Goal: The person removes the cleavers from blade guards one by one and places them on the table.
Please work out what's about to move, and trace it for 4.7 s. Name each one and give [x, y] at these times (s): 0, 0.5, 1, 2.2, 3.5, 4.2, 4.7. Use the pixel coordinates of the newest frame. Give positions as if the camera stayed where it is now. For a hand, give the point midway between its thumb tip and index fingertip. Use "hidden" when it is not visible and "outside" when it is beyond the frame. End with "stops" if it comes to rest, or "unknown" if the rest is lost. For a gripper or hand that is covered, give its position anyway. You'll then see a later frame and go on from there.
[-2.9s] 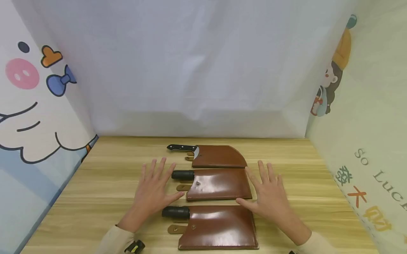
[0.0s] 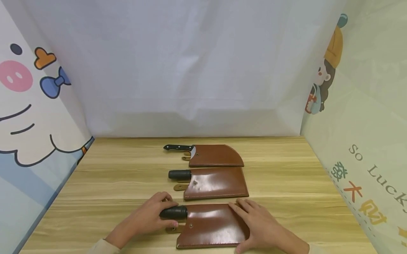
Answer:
black-bladed cleaver: [176, 212] [176, 212] [176, 211] [174, 207] [172, 204] [176, 208] [170, 204]
rectangular brown leather blade guard: [217, 226] [217, 226] [217, 226] [216, 220] [217, 217] [222, 216] [222, 211]
left hand: [178, 210] [179, 208] [179, 208] [178, 204] [172, 200] [165, 197] [160, 192]
right hand: [227, 219] [229, 219] [231, 219] [233, 213] [234, 210] [238, 209] [238, 207]

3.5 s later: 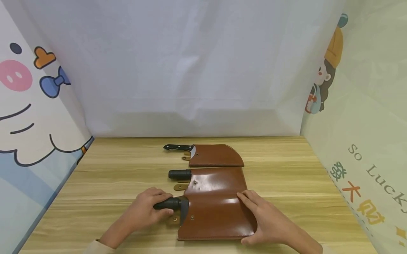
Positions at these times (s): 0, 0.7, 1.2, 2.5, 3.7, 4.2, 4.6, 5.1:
black-bladed cleaver: [174, 204] [177, 207] [172, 204] [165, 202] [157, 203] [154, 207] [156, 211] [156, 214]
rectangular brown leather blade guard: [218, 217] [222, 215] [223, 211] [229, 208] [240, 207] [246, 212] [248, 218] [248, 221]
left hand: [173, 200] [166, 196] [161, 192] [146, 188] [134, 190] [131, 194] [133, 197] [135, 200]
right hand: [235, 210] [238, 209] [238, 207] [244, 205] [256, 206] [261, 210] [262, 214] [260, 215]

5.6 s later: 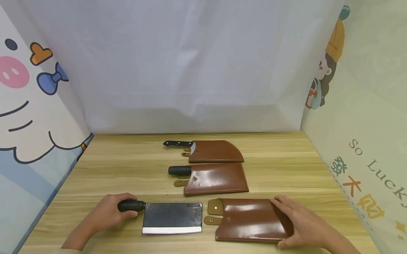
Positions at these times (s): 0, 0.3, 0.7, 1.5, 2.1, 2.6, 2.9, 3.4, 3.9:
left hand: [141, 202] [142, 203] [142, 204] [155, 182] [176, 168] [181, 167] stops
right hand: [267, 215] [266, 216] [266, 216] [253, 195] [236, 177] [227, 175] stops

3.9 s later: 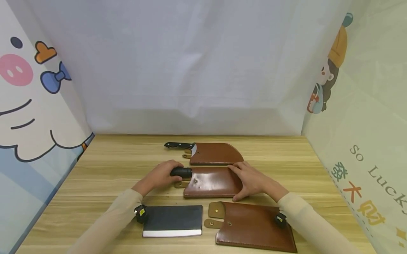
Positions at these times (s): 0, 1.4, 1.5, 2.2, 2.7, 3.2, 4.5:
rectangular brown leather blade guard: [216, 182] [216, 180] [216, 180] [214, 177] [216, 179] [220, 180] [224, 179]
left hand: [182, 170] [184, 169] [184, 169] [182, 167] [182, 168] [180, 168] [172, 166]
right hand: [226, 179] [229, 177] [229, 177] [228, 176] [230, 178] [233, 178] [236, 177]

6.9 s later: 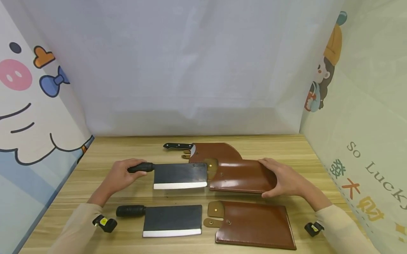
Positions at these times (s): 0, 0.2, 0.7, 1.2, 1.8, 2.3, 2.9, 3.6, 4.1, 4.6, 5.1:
black-bladed cleaver: [172, 174] [171, 175] [169, 180] [168, 183] stops
rectangular brown leather blade guard: [242, 176] [246, 176] [251, 179] [251, 181] stops
left hand: [148, 165] [146, 166] [145, 170] [145, 172] [146, 175] [147, 176] [156, 162] [171, 147] [175, 145] stops
right hand: [255, 174] [258, 175] [262, 177] [261, 178] [258, 178] [258, 179] [254, 167] [234, 155] [227, 151] [224, 153] [224, 152]

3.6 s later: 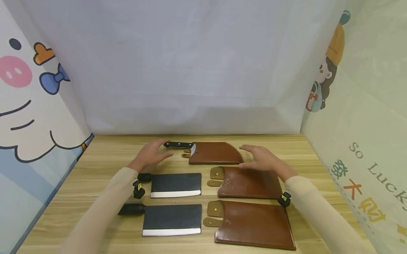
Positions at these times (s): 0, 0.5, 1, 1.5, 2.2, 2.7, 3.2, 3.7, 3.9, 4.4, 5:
curved brown leather blade guard: [215, 153] [215, 153] [215, 153] [215, 153] [216, 152] [216, 153] [216, 156] [217, 154] [218, 153] [222, 152] [225, 152]
left hand: [171, 146] [175, 144] [175, 144] [175, 143] [176, 143] [176, 146] [175, 146] [172, 145] [171, 145] [167, 144] [162, 144]
right hand: [235, 154] [228, 151] [224, 152] [224, 152] [227, 151] [228, 154] [229, 156] [230, 155] [230, 154] [235, 153] [237, 153]

